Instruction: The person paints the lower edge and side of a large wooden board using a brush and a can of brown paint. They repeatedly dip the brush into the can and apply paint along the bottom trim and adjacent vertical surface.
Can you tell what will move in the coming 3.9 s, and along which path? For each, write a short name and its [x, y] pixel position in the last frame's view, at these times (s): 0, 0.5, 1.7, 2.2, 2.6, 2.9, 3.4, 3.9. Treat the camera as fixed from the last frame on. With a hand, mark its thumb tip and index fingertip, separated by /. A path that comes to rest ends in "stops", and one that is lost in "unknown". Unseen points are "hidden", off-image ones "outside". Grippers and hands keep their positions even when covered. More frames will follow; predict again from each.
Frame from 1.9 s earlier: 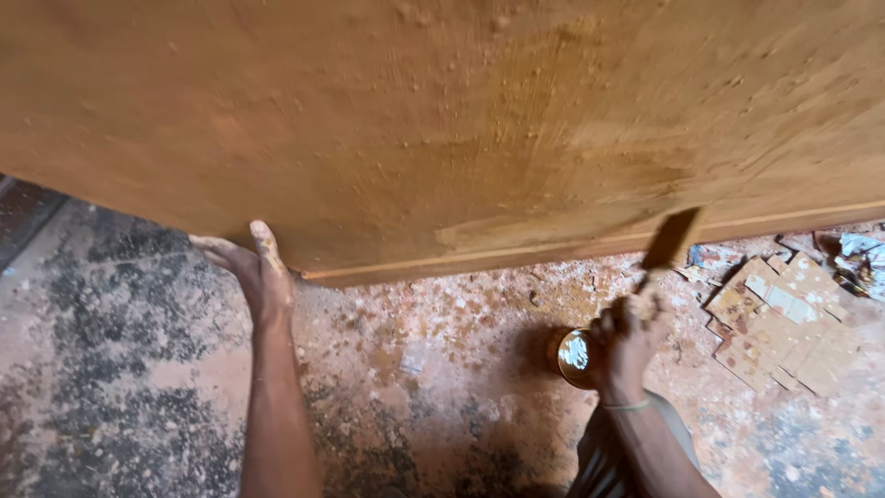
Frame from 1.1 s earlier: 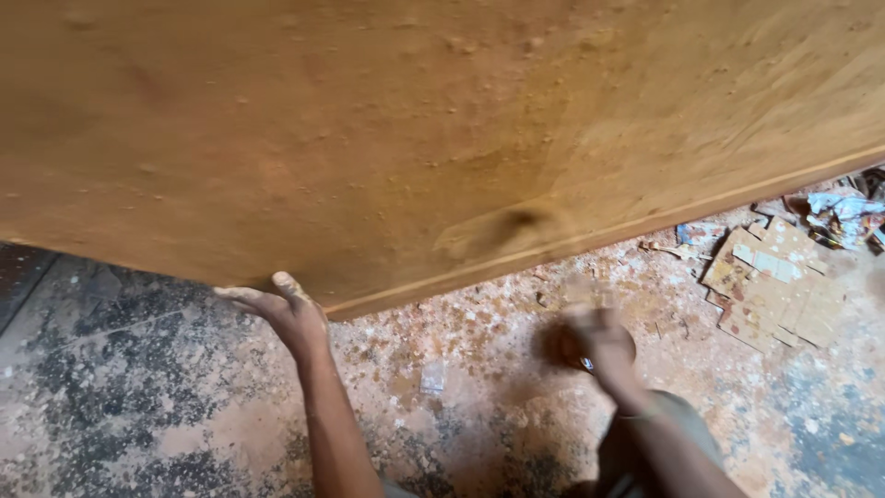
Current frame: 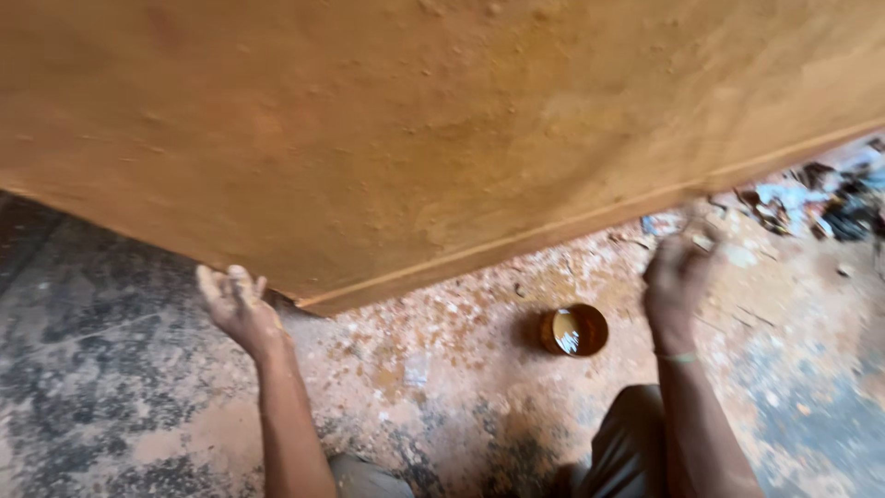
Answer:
wide paint brush: [696, 201] [639, 207] [499, 265] [562, 228] [554, 231] [694, 205] [442, 285] [729, 195]
left hand: [235, 269]/[203, 263] [233, 266]/[196, 262] [231, 264]/[181, 268] [223, 264]/[185, 267] [223, 272]/[189, 268] [217, 275]/[191, 268] [219, 278]/[189, 268] [222, 277]/[213, 262]
right hand: [665, 239]/[676, 229] [635, 253]/[646, 235] [546, 279]/[552, 273] [556, 275]/[559, 266] [560, 271]/[565, 252] [670, 233]/[678, 228] [492, 327]/[492, 299] [688, 233]/[710, 222]

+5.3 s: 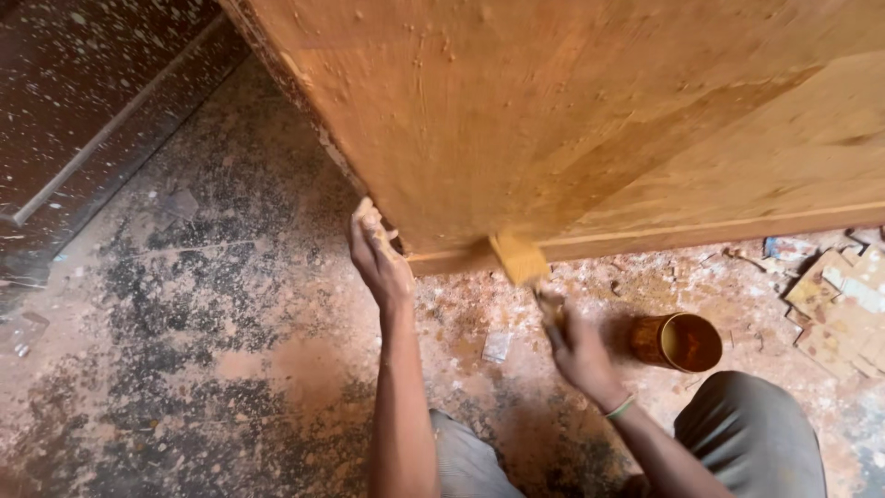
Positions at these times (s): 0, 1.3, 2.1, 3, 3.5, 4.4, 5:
wide paint brush: [528, 274] [533, 212] [464, 265] [574, 281] [425, 324] [430, 284] [632, 224]
left hand: [364, 219]/[369, 199] [357, 241]/[376, 202] [344, 250]/[369, 201] [343, 246]/[373, 203] [357, 234]/[368, 212] [380, 219]/[377, 220] [386, 214]/[379, 216]
right hand: [546, 319]/[545, 302] [571, 291]/[541, 253] [497, 294]/[496, 286] [572, 321]/[573, 310] [436, 336]/[432, 320] [466, 342]/[463, 327] [618, 281]/[610, 276]

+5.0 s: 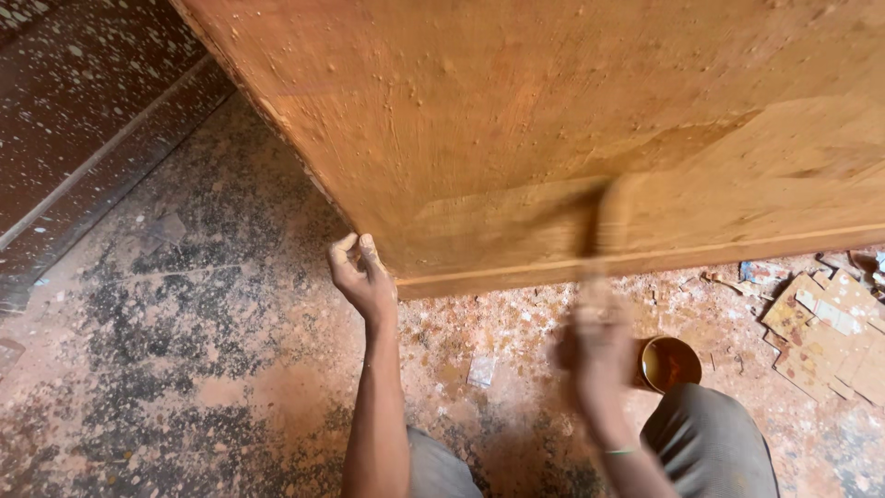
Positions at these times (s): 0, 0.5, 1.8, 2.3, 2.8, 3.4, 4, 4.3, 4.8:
wide paint brush: [597, 249] [637, 232] [707, 132] [501, 309] [623, 161] [523, 312] [435, 302] [610, 273] [421, 321]
right hand: [584, 303]/[579, 298] [625, 305]/[639, 278] [640, 247]/[683, 208] [517, 348]/[510, 328] [606, 305]/[634, 222] [529, 357]/[530, 331] [444, 352]/[447, 318] [595, 322]/[607, 295] [444, 355]/[445, 321]

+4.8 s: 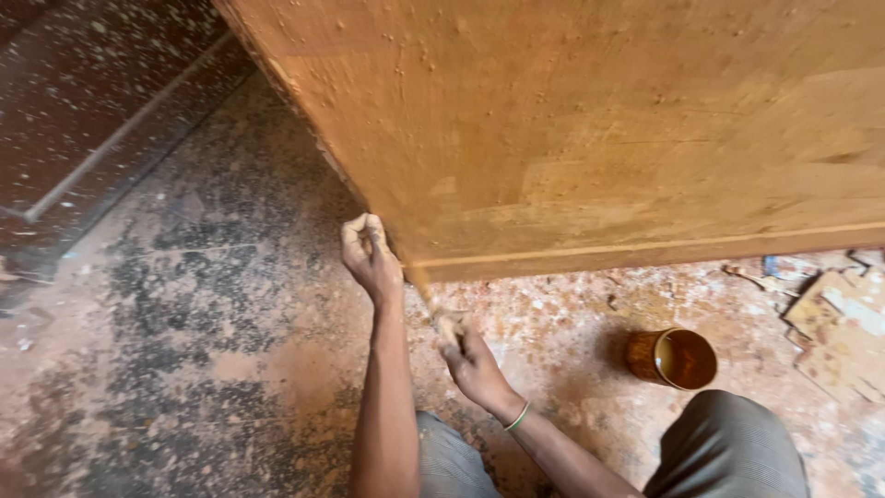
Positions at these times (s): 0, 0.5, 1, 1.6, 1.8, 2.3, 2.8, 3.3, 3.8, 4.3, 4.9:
wide paint brush: [430, 304] [656, 270] [484, 248] [561, 247] [415, 275] [727, 197] [606, 153] [487, 192] [781, 116] [444, 244] [690, 235]
right hand: [451, 339]/[454, 305] [616, 305]/[635, 286] [494, 311]/[493, 282] [535, 300]/[535, 298] [451, 336]/[451, 298] [661, 271]/[693, 239] [601, 256]/[598, 240] [503, 271]/[495, 230] [715, 252]/[736, 176] [472, 302]/[472, 265] [659, 289]/[655, 301]

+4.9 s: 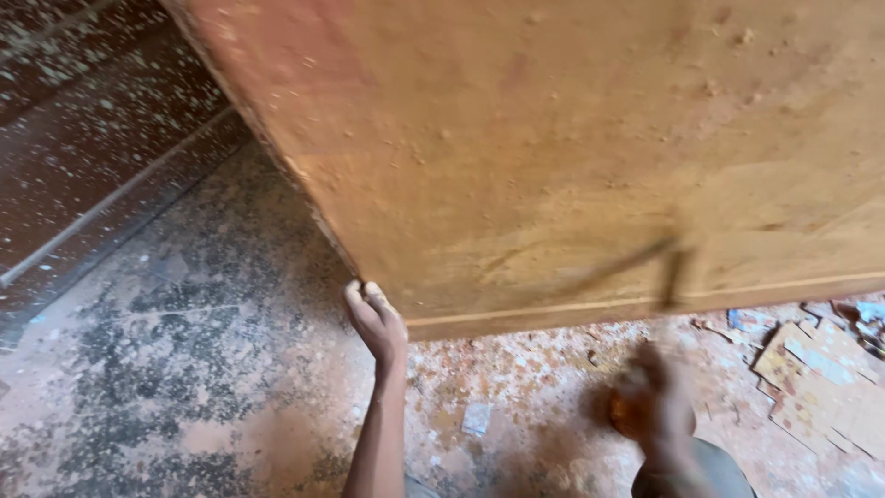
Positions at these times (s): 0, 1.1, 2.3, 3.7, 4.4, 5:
wide paint brush: [669, 297] [662, 314] [566, 332] [779, 307] [615, 321] [516, 331]
left hand: [370, 285]/[363, 282] [353, 292]/[321, 293] [352, 289]/[324, 285] [354, 291]/[351, 286] [366, 293]/[359, 289] [367, 294]/[362, 291]
right hand: [643, 350]/[640, 362] [654, 365]/[663, 347] [572, 377]/[575, 351] [711, 368]/[752, 340] [598, 386]/[611, 348] [540, 397]/[531, 360]

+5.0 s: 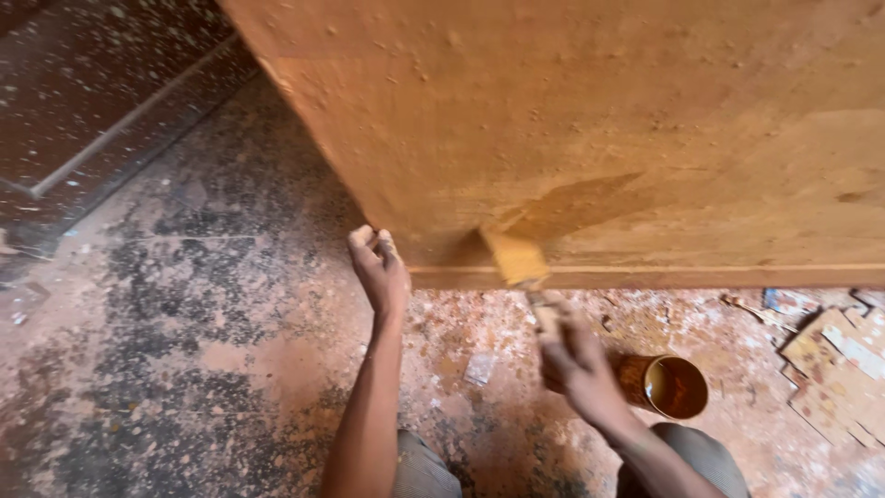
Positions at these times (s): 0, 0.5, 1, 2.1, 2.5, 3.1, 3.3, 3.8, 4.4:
wide paint brush: [528, 279] [485, 314] [506, 266] [425, 288] [461, 292] [717, 315] [551, 292] [674, 309] [483, 288]
left hand: [381, 232]/[377, 229] [382, 231]/[373, 228] [384, 237]/[376, 230] [360, 238]/[365, 226] [357, 234]/[366, 238] [359, 239]/[354, 239] [361, 234]/[355, 234] [378, 239]/[373, 240] [376, 239]/[372, 243]
right hand: [545, 344]/[540, 310] [495, 346]/[496, 318] [509, 337]/[517, 300] [445, 328]/[444, 309] [486, 336]/[487, 308] [692, 341]/[686, 342] [566, 335]/[548, 362] [661, 336]/[669, 329] [523, 327]/[513, 323]

